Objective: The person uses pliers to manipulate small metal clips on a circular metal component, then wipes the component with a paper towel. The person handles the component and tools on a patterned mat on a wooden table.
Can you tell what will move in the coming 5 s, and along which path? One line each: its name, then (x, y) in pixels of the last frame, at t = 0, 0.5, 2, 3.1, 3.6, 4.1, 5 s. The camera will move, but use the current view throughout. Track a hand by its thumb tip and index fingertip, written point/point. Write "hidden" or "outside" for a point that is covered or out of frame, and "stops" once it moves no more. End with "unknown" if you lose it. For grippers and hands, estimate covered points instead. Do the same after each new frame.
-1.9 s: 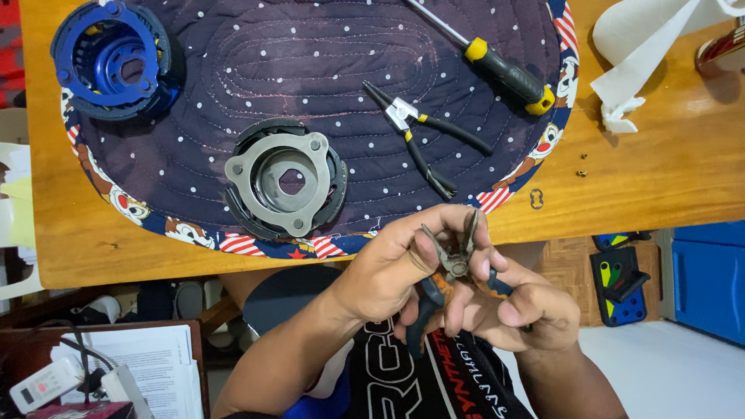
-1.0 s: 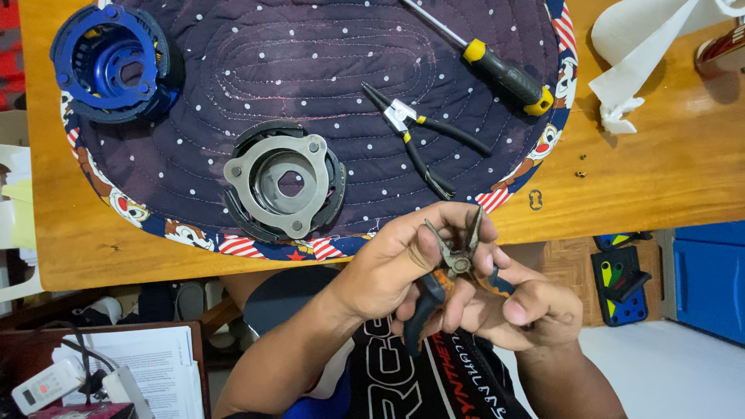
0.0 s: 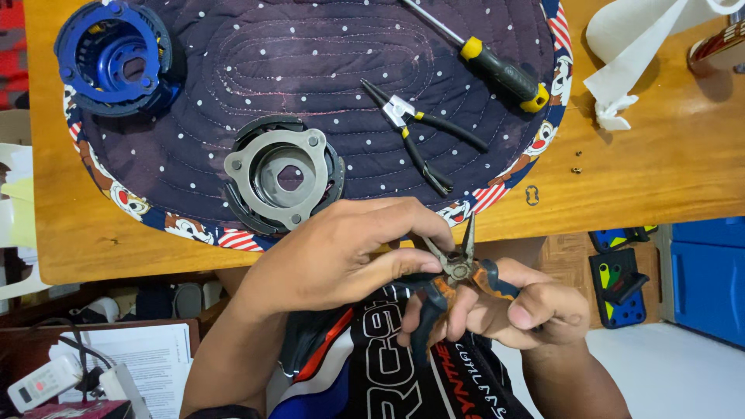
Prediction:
orange and black needle-nose pliers: (460, 274) (458, 274) (464, 278) (470, 279) (470, 283) (676, 208) (661, 135)
left hand: (431, 266)/(445, 243) (428, 264)/(446, 242) (451, 256)/(484, 249) (447, 270)/(479, 206) (470, 258)/(465, 257) (406, 215)/(406, 210) (379, 265)/(368, 261)
right hand: (530, 313)/(460, 324) (532, 315)/(460, 326) (528, 322)/(465, 254) (536, 319)/(463, 295) (523, 330)/(448, 298) (693, 235)/(677, 242) (591, 211)/(593, 207)

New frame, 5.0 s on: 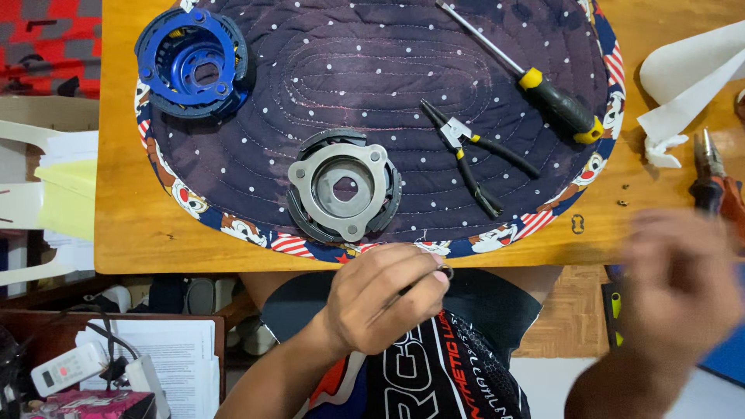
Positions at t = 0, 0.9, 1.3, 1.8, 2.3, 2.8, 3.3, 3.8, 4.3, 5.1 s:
silver and black circular clutch assembly: (343, 187) (356, 190) (373, 203) (380, 205) (389, 209) stops
small dark metal E-clip: (447, 272) (461, 230) (440, 203) (394, 217) (344, 232) (344, 232) (358, 239) hidden hidden hidden
left hand: (442, 280)/(440, 275) (355, 163)/(353, 116) (338, 205)/(302, 156) (364, 268)/(325, 204) (357, 268)/(332, 218) (355, 267)/(340, 219) (360, 259)/(351, 225) (359, 265)/(359, 232) (360, 261)/(356, 235) (373, 264)/(361, 235)
right hand: (636, 246)/(639, 242) (472, 227)/(471, 224) (451, 202)/(447, 187) (377, 214)/(374, 197) (364, 230)/(358, 197) (371, 236)/(366, 210) (371, 265)/(366, 231) (376, 262)/(375, 232) (624, 206)/(641, 203) (666, 268)/(641, 275)

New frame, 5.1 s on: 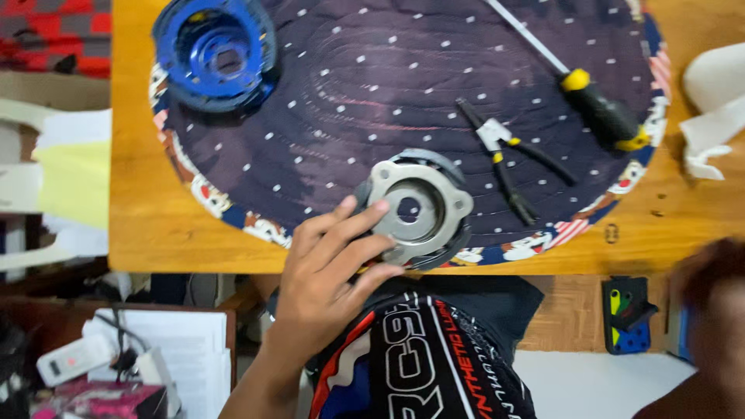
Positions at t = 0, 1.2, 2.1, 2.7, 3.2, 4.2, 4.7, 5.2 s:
orange and black needle-nose pliers: hidden (433, 274) (430, 279) (455, 282) (520, 243) (614, 255) (691, 282) (693, 283)
silver and black circular clutch assembly: (414, 211) (410, 197) (403, 204) (409, 206) (418, 206) (434, 211) stops
small dark metal E-clip: hidden hidden (389, 244) (454, 244) stops
left hand: (396, 273)/(386, 242) (390, 265)/(391, 206) (387, 264)/(382, 203) (392, 267)/(383, 212) (442, 281)/(414, 238) (542, 328)/(535, 313) (621, 261)/(629, 237) (620, 295)/(617, 278)
right hand: (692, 284)/(661, 288) (466, 267)/(469, 325) (459, 272)/(473, 326) (490, 281)/(496, 338) (554, 269)/(524, 304) (632, 294)/(597, 313) (698, 320)/(658, 335) (702, 319)/(661, 334)

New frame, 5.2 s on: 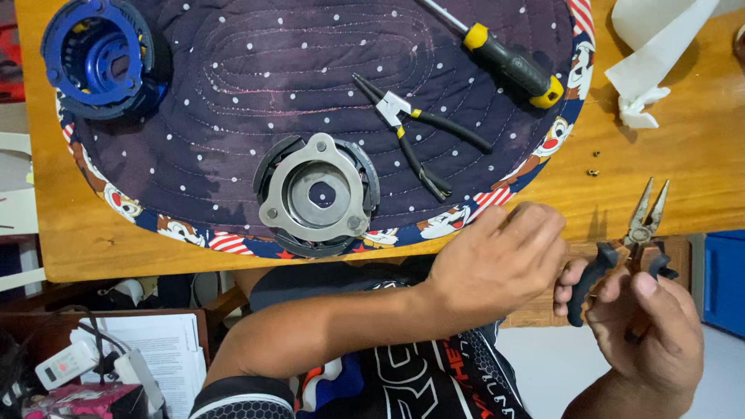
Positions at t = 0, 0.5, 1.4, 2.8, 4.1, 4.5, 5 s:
orange and black needle-nose pliers: (636, 241) (626, 229) (597, 202) (472, 191) (469, 187) stops
small dark metal E-clip: hidden hidden hidden (305, 222) (290, 203) hidden hidden
left hand: (535, 261)/(531, 243) (527, 245)/(538, 224) (451, 272)/(456, 268) (292, 233)/(276, 226) (270, 212)/(269, 190) (322, 213)/(314, 201) (292, 207)/(294, 184)
right hand: (646, 279)/(604, 299) (637, 270)/(597, 287) (532, 268)/(538, 272) (437, 254)/(449, 255) stops

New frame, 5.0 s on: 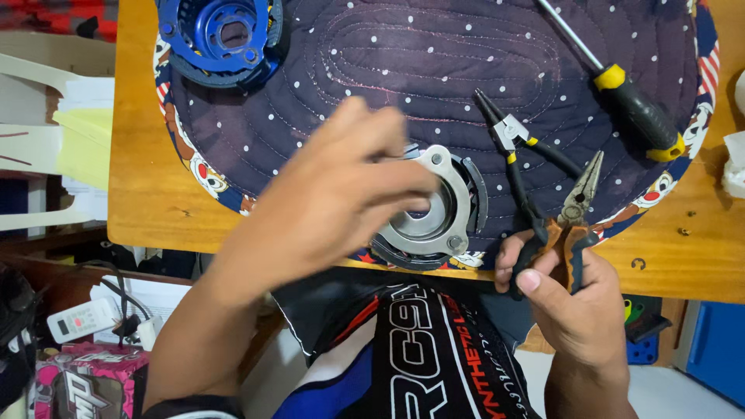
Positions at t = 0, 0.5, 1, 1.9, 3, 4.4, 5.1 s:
orange and black needle-nose pliers: (569, 219) (571, 216) (564, 235) (409, 227) (524, 245) (447, 286) (435, 279)
small dark metal E-clip: hidden hidden (385, 209) hidden hidden (386, 234) (388, 236)
left hand: (408, 216)/(421, 194) (343, 222)/(380, 206) (330, 232)/(375, 211) (365, 243)/(368, 214) (379, 263)/(397, 228) (385, 276)/(389, 208) (393, 272)/(388, 200)
right hand: (524, 278)/(534, 280) (524, 276)/(530, 277) (508, 283)/(515, 279) (411, 268)/(414, 243) (545, 292)/(496, 276) (500, 290)/(486, 328) (481, 277)/(464, 338)

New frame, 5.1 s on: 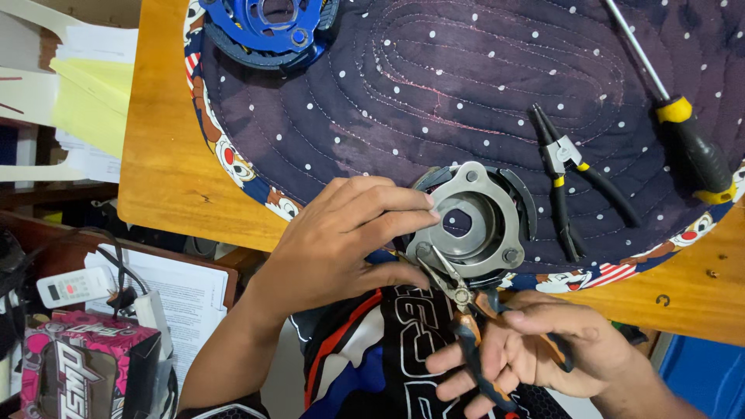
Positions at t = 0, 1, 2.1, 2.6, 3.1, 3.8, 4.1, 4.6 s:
orange and black needle-nose pliers: (463, 299) (461, 291) (516, 301) (615, 276) (572, 254) (631, 300) outside outside
silver and black circular clutch assembly: (468, 225) (452, 221) (453, 229) (483, 236) (474, 231) (478, 216) stops
small dark metal E-clip: (424, 250) (417, 247) (500, 265) stops
left hand: (425, 290)/(434, 216) (419, 281)/(421, 218) (405, 275)/(420, 223) (468, 312)/(460, 280) (414, 221)/(409, 202) (504, 315)/(532, 296) (682, 328)/(702, 310) (643, 367)/(656, 347)
right hand: (513, 303)/(490, 366) (510, 292)/(502, 371) (573, 318)/(519, 359) (662, 332)/(589, 353) (588, 306)/(541, 310) (646, 355)/(593, 348) outside/(704, 415) outside/(702, 406)

